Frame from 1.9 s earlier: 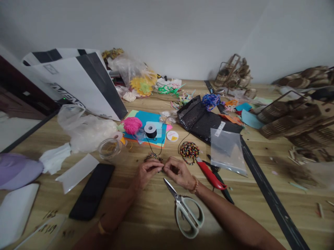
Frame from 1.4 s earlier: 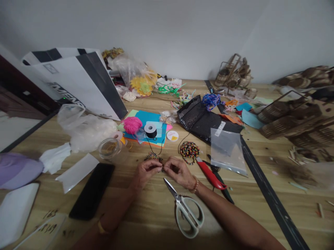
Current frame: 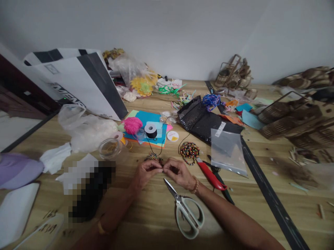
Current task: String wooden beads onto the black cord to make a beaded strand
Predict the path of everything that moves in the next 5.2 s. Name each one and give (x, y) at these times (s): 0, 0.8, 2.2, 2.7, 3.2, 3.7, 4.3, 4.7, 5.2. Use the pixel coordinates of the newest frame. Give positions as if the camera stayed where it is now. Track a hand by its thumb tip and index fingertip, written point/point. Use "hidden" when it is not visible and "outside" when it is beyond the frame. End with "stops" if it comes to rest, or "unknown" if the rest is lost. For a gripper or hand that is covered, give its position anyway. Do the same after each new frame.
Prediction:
black cord strung with wooden beads: (163, 165) (163, 165) (167, 169) (168, 170) (168, 169) (167, 171) (163, 168) stops
right hand: (164, 170)/(165, 173) (165, 169)/(164, 167) (168, 165)/(169, 167) (169, 161)/(170, 163) (176, 156)/(176, 159) (172, 161)/(173, 164) (164, 172)/(166, 177) stops

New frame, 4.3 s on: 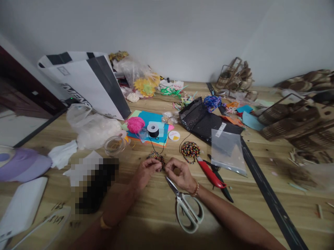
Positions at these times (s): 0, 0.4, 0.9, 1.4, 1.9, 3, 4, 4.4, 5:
right hand: (166, 169)/(168, 173) (166, 170)/(167, 174) (166, 170)/(167, 174) (166, 169)/(167, 173) (165, 169)/(166, 173) (164, 169)/(165, 170) (168, 162)/(168, 165) (167, 163)/(168, 167) (166, 167)/(166, 170)

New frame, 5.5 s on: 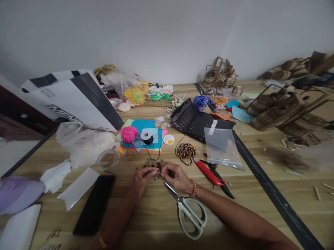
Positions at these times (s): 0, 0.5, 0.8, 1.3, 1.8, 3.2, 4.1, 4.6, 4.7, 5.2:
black cord strung with wooden beads: (160, 170) (160, 171) (160, 171) (160, 170) (160, 171) (160, 170) (158, 170) (160, 171) (160, 171) (166, 174)
left hand: (157, 172)/(158, 171) (157, 173)/(158, 171) (158, 173)/(159, 171) (158, 174)/(160, 173) (158, 173)/(158, 172) (160, 176)/(158, 175) (161, 177)/(159, 179) (159, 175)/(158, 177) (158, 174)/(158, 175) (158, 175)/(160, 176)
right hand: (161, 175)/(163, 177) (161, 177)/(163, 178) (160, 177)/(163, 179) (160, 176)/(163, 178) (160, 178)/(163, 179) (160, 176)/(162, 178) (159, 181)/(160, 177) (161, 176)/(162, 178) (161, 174)/(163, 177) (164, 169)/(166, 171)

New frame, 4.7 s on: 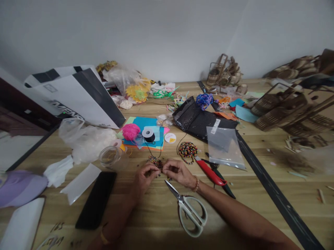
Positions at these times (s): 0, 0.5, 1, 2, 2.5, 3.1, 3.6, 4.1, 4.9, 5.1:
black cord strung with wooden beads: (162, 169) (167, 172) (168, 172) (162, 168) (162, 168) (162, 167) (164, 169) (163, 169) (165, 170) (165, 169)
left hand: (160, 171)/(159, 173) (159, 173)/(162, 174) (160, 174)/(162, 174) (159, 172)/(161, 172) (159, 171)/(161, 170) (160, 171)/(162, 170) (163, 175)/(163, 178) (152, 208)/(150, 188) (151, 170)/(144, 155) (153, 169)/(148, 155)
right hand: (163, 172)/(164, 175) (166, 167)/(168, 169) (167, 165)/(169, 167) (163, 173)/(165, 175) (163, 173)/(165, 175) (165, 174)/(165, 176) (165, 171)/(166, 173) (165, 170)/(166, 173) stops

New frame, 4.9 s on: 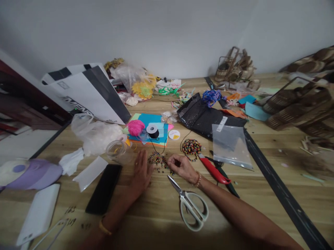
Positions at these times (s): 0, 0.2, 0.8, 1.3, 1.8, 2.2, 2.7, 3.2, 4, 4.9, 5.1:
pile of loose wooden beads: (157, 159) (157, 159) (160, 160) (162, 159) (164, 159) (161, 160) (157, 162) (160, 166) (161, 166) (157, 160) (157, 160)
left hand: (154, 164)/(148, 151) (156, 164)/(151, 151) (161, 175)/(157, 156) (163, 167)/(160, 150) (168, 168)/(170, 152) (166, 172)/(168, 157) (161, 164)/(162, 155) (164, 160)/(163, 168) (161, 161)/(162, 166) (156, 173)/(155, 174) (154, 174)/(155, 175)
right hand: (168, 164)/(170, 167) (168, 163)/(170, 166) (169, 160)/(171, 163) (173, 152)/(174, 155) (170, 153)/(171, 157) (164, 159)/(165, 162) (167, 158)/(167, 162) (165, 163)/(166, 166) (165, 161)/(168, 165) (169, 161)/(171, 164) (168, 163)/(170, 166)

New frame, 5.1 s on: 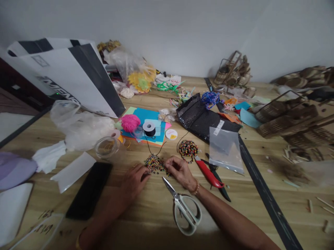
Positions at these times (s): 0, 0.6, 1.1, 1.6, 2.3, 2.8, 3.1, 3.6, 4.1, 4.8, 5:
left hand: (149, 175)/(150, 176) (149, 174)/(152, 175) (158, 171)/(159, 169) (158, 172)/(157, 171) (157, 171)/(156, 170) (158, 170)/(157, 170) (157, 171)/(157, 170) (157, 171)/(158, 169) (157, 172)/(158, 170) (158, 175)/(157, 173) (158, 176)/(156, 175)
right hand: (165, 165)/(166, 168) (161, 173)/(160, 175) (164, 171)/(163, 174) (163, 172)/(162, 174) (163, 172)/(162, 175) (163, 172)/(162, 175) (163, 174)/(162, 177) stops

